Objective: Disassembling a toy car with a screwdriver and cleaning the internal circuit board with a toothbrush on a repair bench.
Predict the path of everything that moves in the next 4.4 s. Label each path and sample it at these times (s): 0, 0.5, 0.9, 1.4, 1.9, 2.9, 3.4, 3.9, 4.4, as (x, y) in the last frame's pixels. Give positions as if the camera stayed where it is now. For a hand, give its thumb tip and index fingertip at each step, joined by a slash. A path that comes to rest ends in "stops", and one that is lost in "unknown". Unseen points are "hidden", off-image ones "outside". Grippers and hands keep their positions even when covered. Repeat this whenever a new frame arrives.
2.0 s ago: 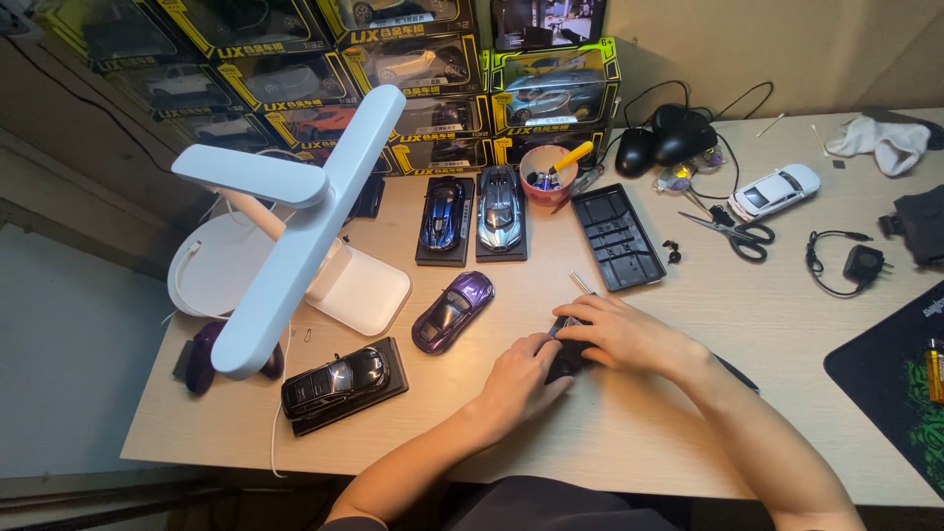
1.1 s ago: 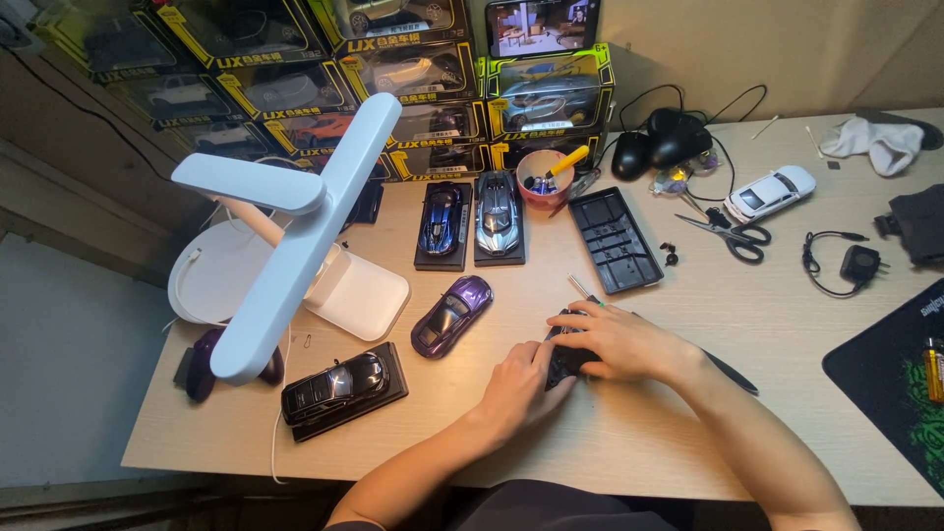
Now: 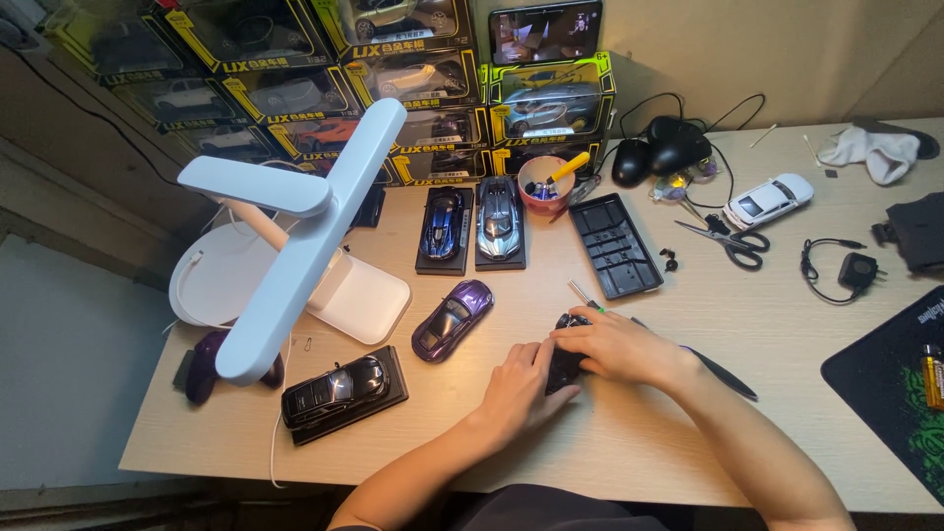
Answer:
black toy car with exposed chassis: (565, 355) (564, 358) (563, 357) (555, 353) (548, 309) (561, 268) (563, 268) (560, 266) (568, 275)
left hand: (571, 393)/(549, 345) (565, 403)/(550, 336) (569, 398)/(548, 334) (563, 397)/(540, 339) (552, 326)/(532, 289) (541, 265)/(566, 253) (544, 268)/(567, 249) (543, 267)/(564, 244) (551, 275)/(569, 251)
right hand: (584, 365)/(556, 346) (580, 360)/(554, 346) (582, 351)/(552, 343) (572, 348)/(547, 336) (552, 311)/(551, 258) (573, 258)/(576, 269) (575, 258)/(578, 265) (579, 257)/(581, 264) (583, 268)/(585, 273)

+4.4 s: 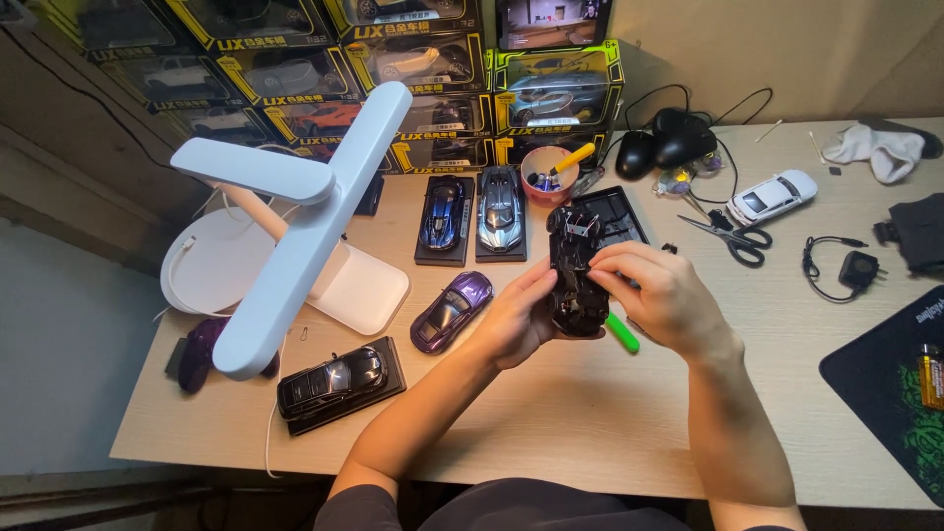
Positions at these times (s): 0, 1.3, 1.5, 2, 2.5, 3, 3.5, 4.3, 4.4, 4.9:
black toy car with exposed chassis: (577, 271) (571, 273) (571, 273) (571, 272) (571, 273) (572, 272) (574, 272) (557, 252) stops
left hand: (559, 271)/(577, 246) (573, 281)/(583, 261) (574, 282)/(584, 260) (575, 284)/(582, 262) (573, 280)/(583, 262) (550, 262)/(578, 250) (555, 269)/(576, 250) (540, 256)/(548, 230) (538, 255)/(547, 228) (532, 252)/(549, 233)
right hand: (593, 265)/(595, 270) (588, 270)/(586, 272) (587, 271)/(586, 274) (586, 271)/(587, 271) (586, 271)/(586, 271) (587, 266)/(588, 268) (586, 267)/(587, 266) (571, 296)/(571, 245) (567, 296)/(567, 247) (560, 297)/(555, 257)

